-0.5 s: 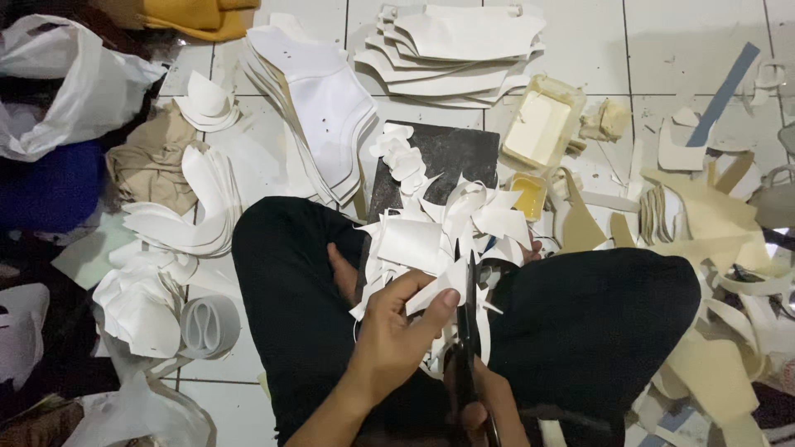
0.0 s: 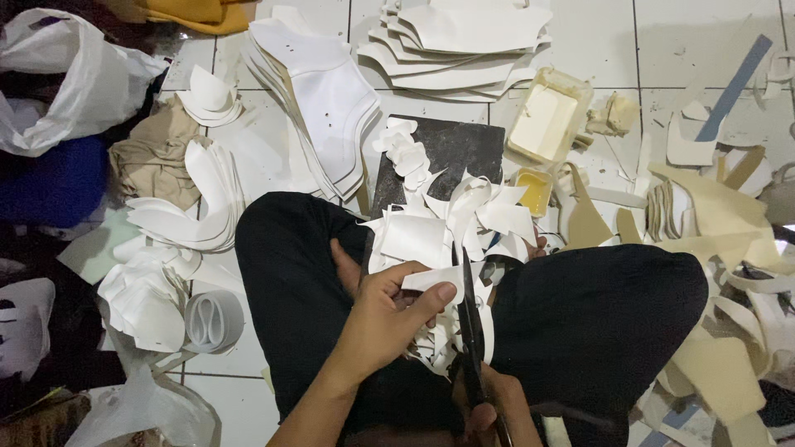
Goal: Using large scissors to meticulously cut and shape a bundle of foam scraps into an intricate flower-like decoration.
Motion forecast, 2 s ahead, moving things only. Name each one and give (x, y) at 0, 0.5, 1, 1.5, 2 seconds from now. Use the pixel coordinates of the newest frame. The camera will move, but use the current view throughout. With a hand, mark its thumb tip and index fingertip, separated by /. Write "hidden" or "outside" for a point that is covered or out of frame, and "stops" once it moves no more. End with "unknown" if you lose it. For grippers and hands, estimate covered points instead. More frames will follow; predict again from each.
small white foam piece: (436, 281) (448, 278) (447, 275) (447, 274) (463, 289)
left hand: (449, 293)/(443, 293) (454, 296)/(438, 275) (447, 295)/(445, 269) (450, 296)/(442, 262) (460, 312)/(452, 266)
right hand: (471, 378)/(479, 409) (460, 388)/(446, 369) (464, 389)/(456, 389) (475, 396)/(461, 381) (471, 386)/(460, 374)

